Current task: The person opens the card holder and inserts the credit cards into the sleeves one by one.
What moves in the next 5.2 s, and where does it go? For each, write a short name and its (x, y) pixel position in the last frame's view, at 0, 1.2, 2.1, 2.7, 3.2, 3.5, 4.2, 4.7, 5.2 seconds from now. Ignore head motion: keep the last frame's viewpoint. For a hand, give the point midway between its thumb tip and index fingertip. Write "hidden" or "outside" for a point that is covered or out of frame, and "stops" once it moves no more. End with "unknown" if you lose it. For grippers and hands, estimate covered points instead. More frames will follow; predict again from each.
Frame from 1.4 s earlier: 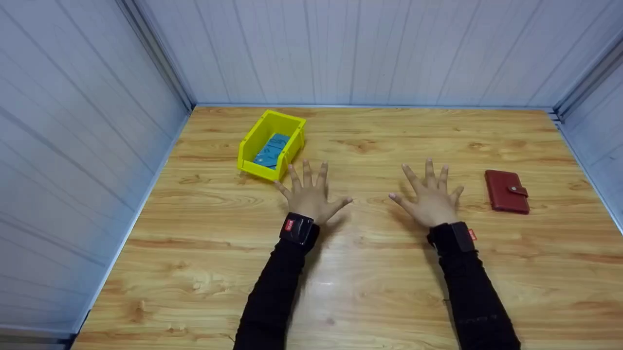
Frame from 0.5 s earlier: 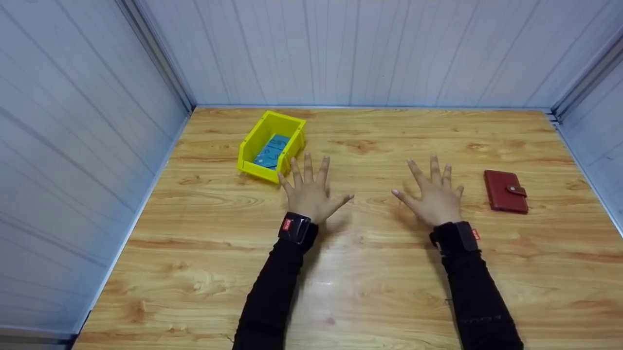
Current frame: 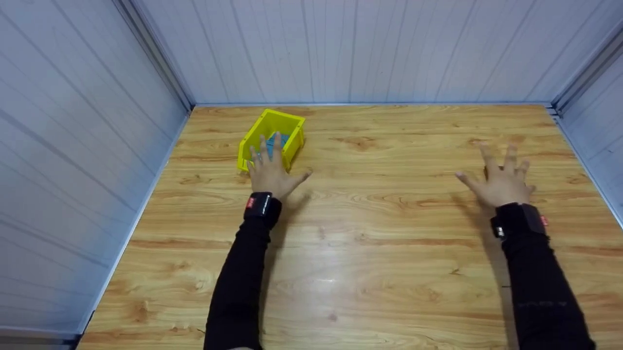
yellow plastic bin: (272, 142) (276, 145) (293, 149) (317, 153) (338, 156) (348, 157) (353, 156) stops
red card holder: hidden (493, 186) (436, 202) (410, 216) (391, 223) (385, 225) (379, 232) (384, 233) (384, 232)

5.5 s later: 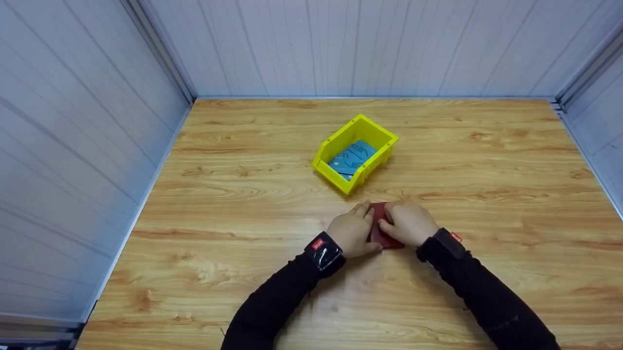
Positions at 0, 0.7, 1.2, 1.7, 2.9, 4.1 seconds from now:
red card holder: (385, 226) (385, 225) (384, 226) (390, 227) (369, 225) (369, 225)
left hand: (373, 226) (373, 226) (373, 225) (391, 230) (349, 221) (348, 221)
right hand: (383, 220) (399, 212) (417, 219) (415, 220) (415, 221) (376, 139)

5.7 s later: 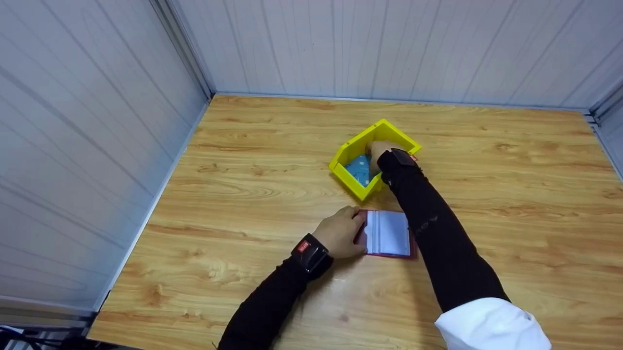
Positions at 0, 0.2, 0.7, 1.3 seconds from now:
blue credit card: hidden hidden (370, 155) (397, 141)

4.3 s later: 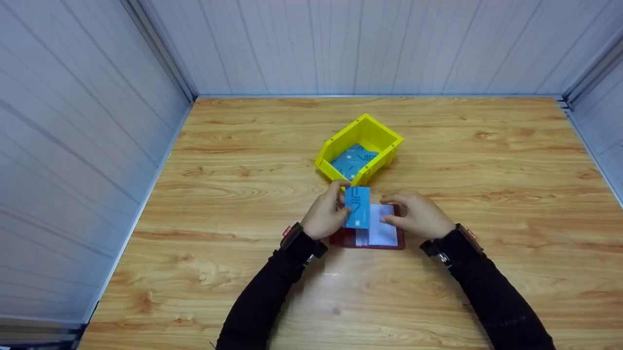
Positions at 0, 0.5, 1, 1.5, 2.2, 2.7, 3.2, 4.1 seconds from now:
blue credit card: (357, 207) (354, 213) (356, 217) (361, 222) (366, 224) (370, 223) (373, 223) (378, 224)
left hand: (348, 195) (344, 200) (347, 205) (352, 210) (356, 211) (360, 210) (362, 211) (365, 212)
right hand: (377, 210) (379, 221) stops

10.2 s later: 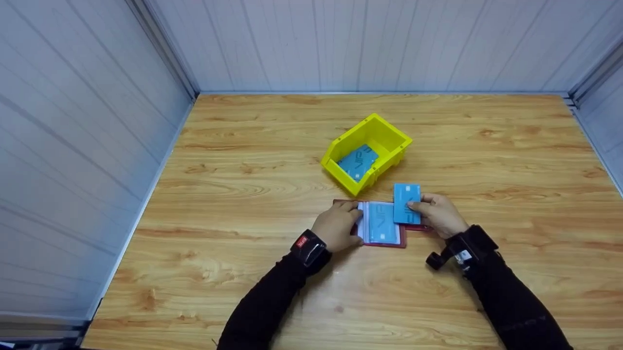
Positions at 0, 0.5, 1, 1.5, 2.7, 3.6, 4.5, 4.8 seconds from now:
blue credit card: (383, 224) (389, 224) (392, 222) (371, 213) (350, 221) (349, 220) hidden hidden
blue credit card: (407, 203) (407, 203) (410, 203) (409, 203) (392, 202) (377, 222) (364, 221) (361, 222)
left hand: (359, 225) (384, 222) (389, 222) (374, 209) (341, 205) stops
right hand: (404, 202) (407, 201) (408, 200) (409, 199) (395, 199) (380, 215) (372, 214) (369, 216)

